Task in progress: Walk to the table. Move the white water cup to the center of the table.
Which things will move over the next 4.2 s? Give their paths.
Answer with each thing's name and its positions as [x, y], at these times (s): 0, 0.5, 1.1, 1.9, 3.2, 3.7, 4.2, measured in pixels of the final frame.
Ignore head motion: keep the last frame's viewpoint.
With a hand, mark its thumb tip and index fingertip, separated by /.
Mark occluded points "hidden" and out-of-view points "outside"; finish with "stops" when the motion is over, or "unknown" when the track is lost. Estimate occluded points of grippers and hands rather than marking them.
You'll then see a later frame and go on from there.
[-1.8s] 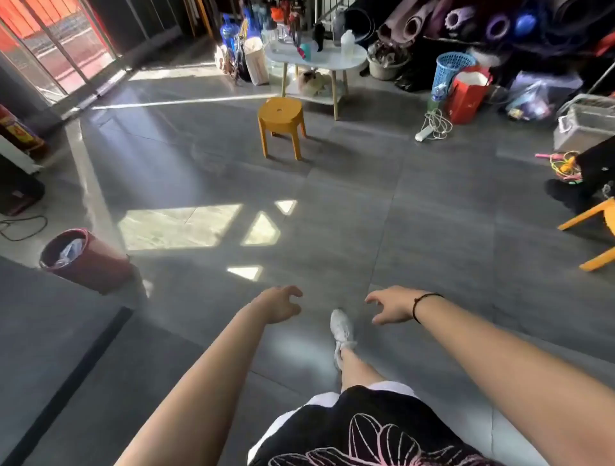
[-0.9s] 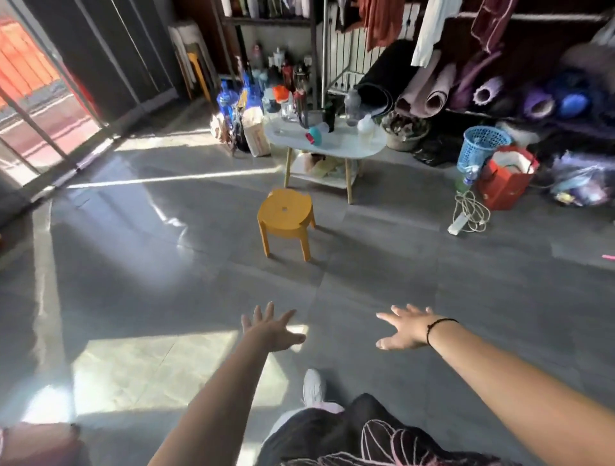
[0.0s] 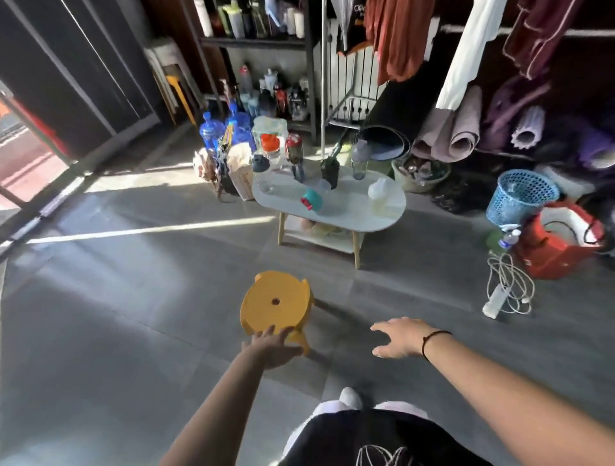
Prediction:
left hand: [304, 347]/[292, 323] [350, 253]/[343, 241] [362, 176]/[357, 172] [338, 150]/[331, 151] [340, 195]/[347, 191] unknown
right hand: [373, 350]/[371, 325] [399, 260]/[401, 252] [401, 182]/[402, 178] [375, 151]/[373, 153] [337, 198]/[340, 191] unknown

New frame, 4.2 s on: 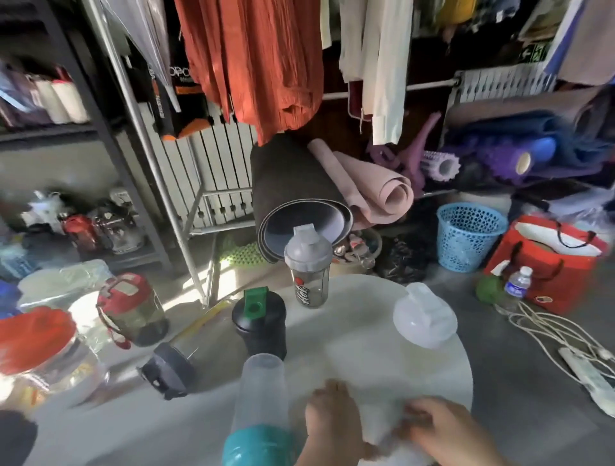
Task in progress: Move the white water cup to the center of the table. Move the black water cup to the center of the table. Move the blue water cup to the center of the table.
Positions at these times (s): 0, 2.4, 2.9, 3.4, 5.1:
black shaker cup with green cap: [260, 325] hidden hidden [380, 292] [376, 296]

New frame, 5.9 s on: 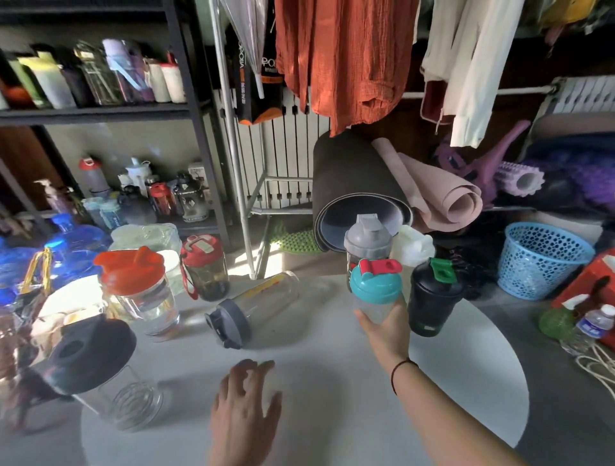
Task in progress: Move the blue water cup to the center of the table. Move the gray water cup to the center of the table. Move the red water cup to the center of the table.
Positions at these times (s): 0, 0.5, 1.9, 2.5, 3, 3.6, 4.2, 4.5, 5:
tall clear bottle with gray lid and yellow label: [252, 309] [263, 303] [459, 335] [462, 336] [464, 323] [465, 324] [461, 331] stops
clear shaker cup with dark gray lid: [104, 373] [104, 373] [104, 373] [104, 373] [226, 373] [389, 333] [400, 345] stops
smoky cup with red lid and strap: [205, 267] [205, 267] [205, 267] [205, 267] [205, 267] [205, 267] [205, 267] [205, 267] [219, 267]
left hand: [282, 405]/[276, 369] [249, 353]/[251, 302] [259, 460]/[248, 425] [150, 395]/[47, 403] [274, 415]/[239, 383] [420, 377]/[381, 340] [275, 325]/[260, 291] [214, 241]/[197, 209] [237, 261]/[221, 239]
right hand: [355, 311]/[385, 289] [376, 381]/[389, 346] [428, 357]/[466, 346] [432, 360]/[473, 342] [436, 356]/[472, 337] [435, 355]/[466, 343] [435, 382]/[463, 357] [434, 402]/[467, 362] [432, 387]/[453, 357]

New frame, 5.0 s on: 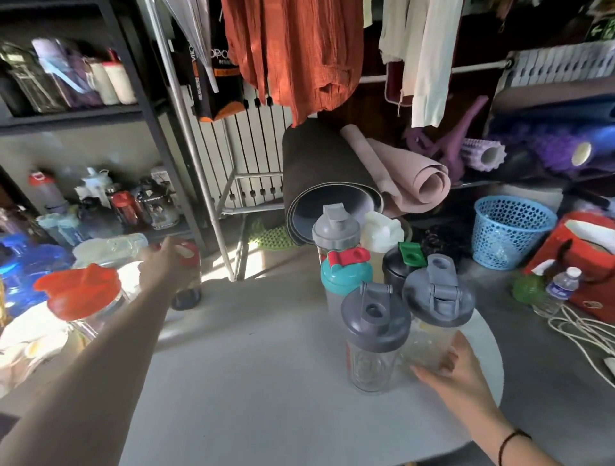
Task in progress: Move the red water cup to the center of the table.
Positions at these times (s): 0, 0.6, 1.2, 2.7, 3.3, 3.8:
smoky cup with red lid and strap: [184, 275] [286, 268] [298, 261] [299, 251] stops
clear shaker cup with orange lid: [86, 302] [86, 302] [86, 302] [212, 304] [298, 282] [297, 285]
left hand: [201, 267]/[182, 246] [303, 268]/[283, 228] [315, 258]/[290, 223] [244, 329]/[215, 297] [325, 309]/[293, 279] [299, 351]/[270, 313]
right hand: [410, 371]/[428, 338] [276, 435]/[284, 366] [280, 435]/[291, 381] [276, 440]/[290, 387] [284, 430]/[295, 379] [298, 435]/[297, 376]

